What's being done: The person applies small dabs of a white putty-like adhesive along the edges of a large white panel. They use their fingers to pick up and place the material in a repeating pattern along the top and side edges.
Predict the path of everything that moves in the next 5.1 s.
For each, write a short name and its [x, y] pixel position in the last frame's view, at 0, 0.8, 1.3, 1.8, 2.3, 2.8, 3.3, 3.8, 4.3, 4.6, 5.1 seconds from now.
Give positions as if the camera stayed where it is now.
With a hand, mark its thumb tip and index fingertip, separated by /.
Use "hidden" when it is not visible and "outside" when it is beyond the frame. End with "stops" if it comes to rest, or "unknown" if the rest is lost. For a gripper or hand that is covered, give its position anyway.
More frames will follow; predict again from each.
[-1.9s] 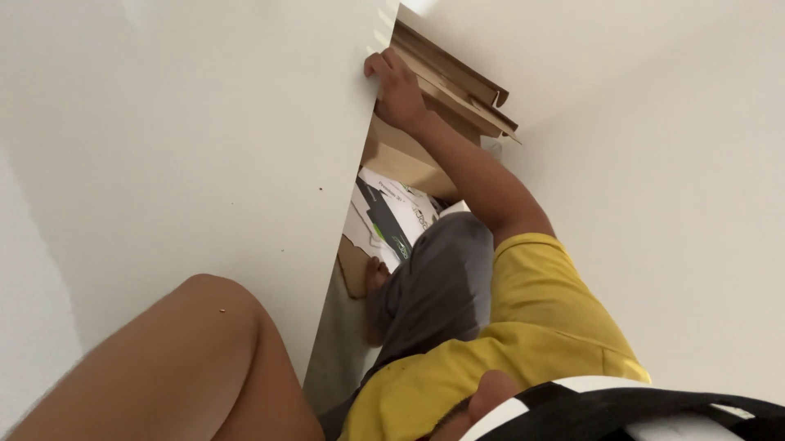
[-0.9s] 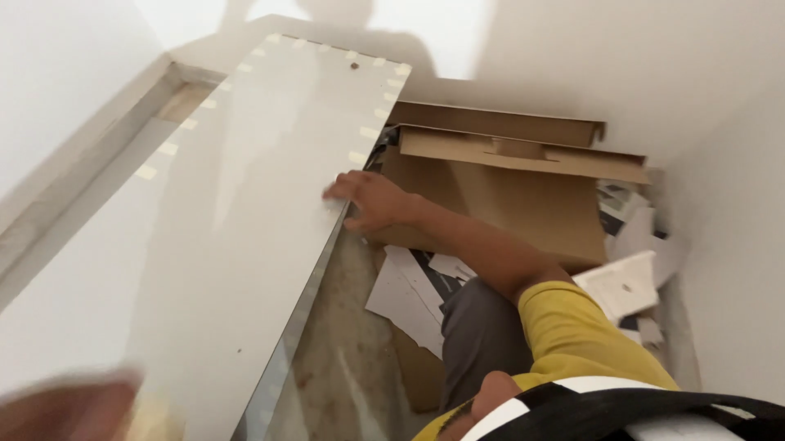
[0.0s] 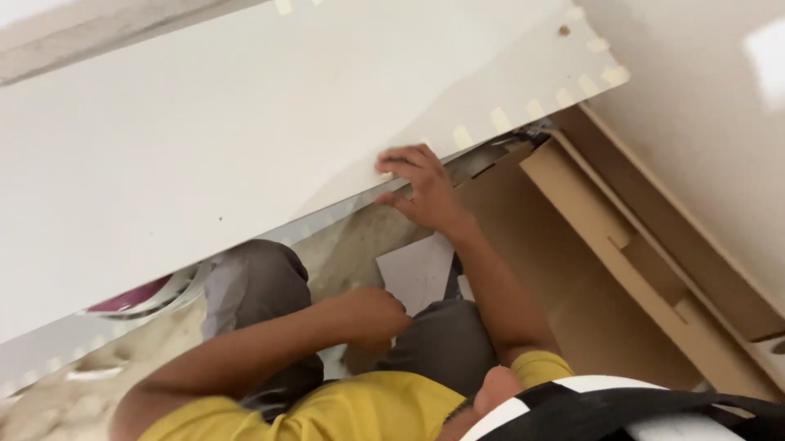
crumpled ball of masking tape: hidden hidden [412, 238] [405, 229] [412, 249] [408, 260] [411, 268] [380, 276] [385, 274] [392, 267] [397, 272]
masking tape strip: hidden [410, 145] [410, 145] [410, 145] [410, 145] [431, 154] [449, 161] [464, 168] [478, 149] [461, 136] [418, 102]
left hand: [380, 345]/[385, 332] [433, 285]/[436, 274] [426, 255]/[423, 239] [416, 229]/[409, 216] [423, 259]/[438, 235] [415, 266]/[424, 259] [397, 275]/[410, 269] [380, 283]/[390, 274] [378, 281]/[391, 271] [381, 273]/[394, 265] [384, 278]/[395, 272]
right hand: [378, 199]/[380, 169] [421, 256]/[417, 214] [435, 244]/[410, 232] [424, 215]/[426, 227] [466, 202]/[471, 199] [415, 185]/[424, 170] [425, 180]/[439, 176] [406, 167]/[402, 158] [395, 191]/[403, 159] [401, 155]/[412, 159] [407, 169]/[419, 138]

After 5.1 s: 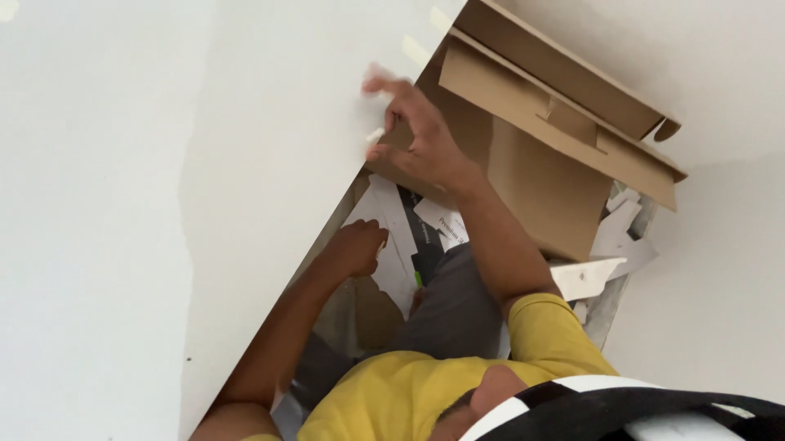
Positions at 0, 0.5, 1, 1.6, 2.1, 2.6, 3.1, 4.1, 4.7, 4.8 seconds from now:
crumpled ball of masking tape: [381, 245] hidden hidden [373, 191] [365, 198] [383, 213] [397, 226] stops
masking tape strip: [374, 136] [393, 193] [388, 202] [406, 178] [400, 185] hidden hidden hidden hidden hidden
masking tape strip: [415, 50] [415, 50] [415, 50] [415, 50] [415, 50] [415, 50] [415, 64] [416, 85] [417, 108] [408, 111]
left hand: [369, 256]/[379, 246] [366, 257]/[374, 247] [369, 236]/[369, 214] [388, 189]/[385, 177] [385, 198]/[375, 184] [405, 221]/[403, 196] [409, 232]/[406, 231] [405, 236]/[402, 233] stops
right hand: [365, 154]/[369, 103] [381, 197]/[382, 188] [394, 230]/[389, 206] [391, 187]/[393, 190] [388, 194]/[390, 189] [414, 178]/[433, 165] [408, 111]/[407, 85] [407, 80]/[417, 88] [415, 119]/[426, 86] [416, 115]/[418, 106]

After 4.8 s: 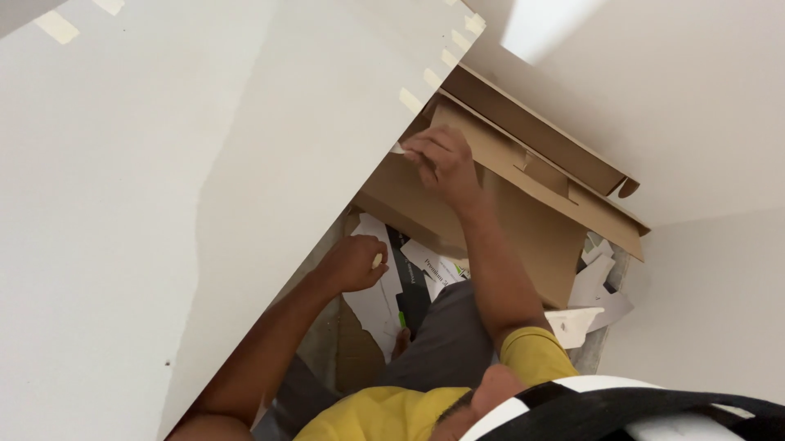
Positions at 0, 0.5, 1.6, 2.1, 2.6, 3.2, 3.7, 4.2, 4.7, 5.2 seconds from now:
crumpled ball of masking tape: [377, 261] [355, 230] [354, 223] [425, 173] [408, 173] [419, 170] [429, 170] [435, 156] [440, 149] [460, 139]
masking tape strip: [399, 148] [386, 197] hidden hidden hidden hidden hidden hidden hidden hidden
masking tape strip: [410, 99] [410, 99] [410, 99] [410, 99] [410, 99] [410, 99] [410, 99] [417, 127] [423, 152] [429, 175]
left hand: [383, 269]/[379, 264] [368, 232]/[360, 212] [323, 200]/[342, 194] [427, 184]/[417, 166] [405, 122]/[403, 110] [418, 106]/[403, 96] [407, 94]/[393, 93] [417, 100]/[402, 92] [418, 151]/[418, 148] [426, 167]/[417, 171]
right hand: [404, 153]/[406, 145] [382, 213]/[387, 202] [354, 229]/[352, 220] [413, 178]/[413, 169] [401, 184]/[403, 168] [404, 176]/[411, 162] [411, 168]/[418, 165] [426, 147]/[424, 142] [447, 128]/[435, 132] [483, 121]/[457, 122]

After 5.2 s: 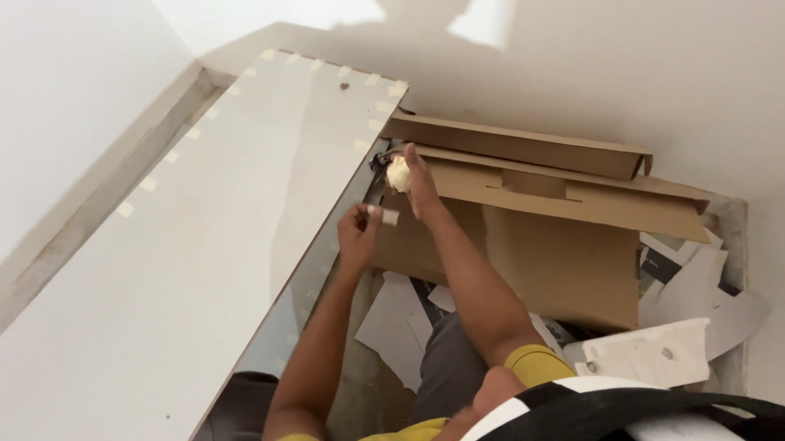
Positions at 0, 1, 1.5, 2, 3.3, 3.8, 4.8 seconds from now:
crumpled ball of masking tape: [397, 173] [370, 183] [395, 183] [405, 174] [400, 175] [406, 171] [416, 157]
masking tape strip: [388, 217] [342, 168] [361, 155] hidden hidden hidden hidden
masking tape strip: [361, 145] hidden hidden hidden hidden [386, 184] hidden
left hand: [381, 212]/[377, 218] [357, 161]/[349, 162] [388, 170]/[371, 158] [373, 178]/[351, 149] [363, 166]/[363, 165] [384, 183]/[384, 185] [385, 148]/[356, 129]
right hand: [406, 148]/[391, 159] [368, 208]/[369, 140] [406, 182]/[381, 164] [415, 146]/[410, 157] [407, 159]/[404, 156] [419, 149]/[411, 147] [414, 172]/[430, 160]

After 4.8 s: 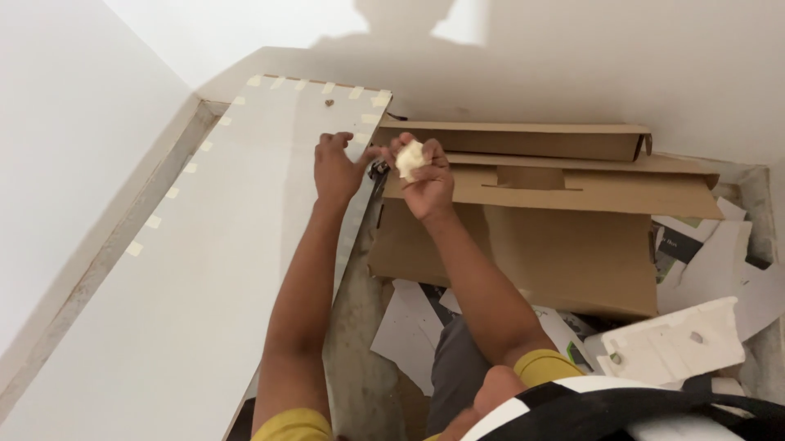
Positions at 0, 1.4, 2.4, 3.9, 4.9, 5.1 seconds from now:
crumpled ball of masking tape: [411, 160] [407, 170] [396, 169] [407, 172] stops
masking tape strip: [362, 137] hidden [402, 150] hidden hidden hidden
masking tape strip: [369, 119] [369, 119] [369, 119] hidden [388, 155] [396, 163]
left hand: [379, 153]/[350, 137] [370, 139]/[353, 133] [391, 152]/[387, 157] [356, 117]/[348, 121] [391, 167]/[385, 167] [389, 140]/[383, 150]
right hand: [409, 176]/[425, 163] [408, 169]/[408, 151] [383, 165]/[388, 152] [400, 163]/[403, 155] [424, 152]/[422, 153] [420, 153]/[417, 150]

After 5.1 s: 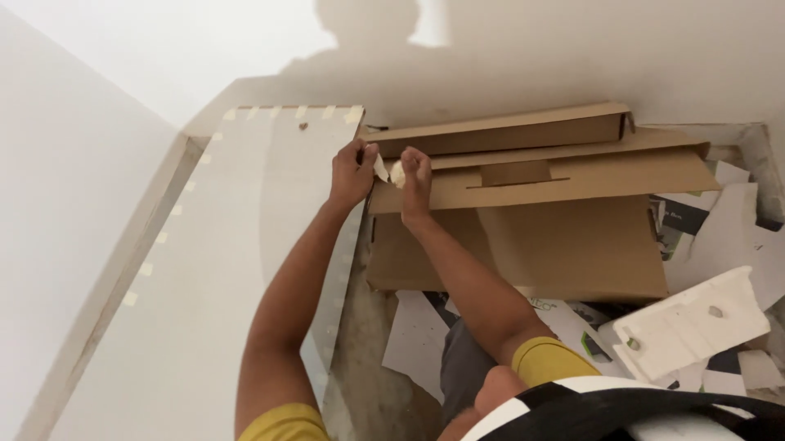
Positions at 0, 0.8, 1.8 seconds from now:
large white panel: [202, 318] [202, 318] outside
crumpled ball of masking tape: [397, 174] [307, 280] outside
left hand: [373, 145]/[369, 156] [302, 277]/[296, 236] outside
right hand: [405, 154]/[404, 151] [307, 263]/[287, 240] [326, 259]/[351, 216]

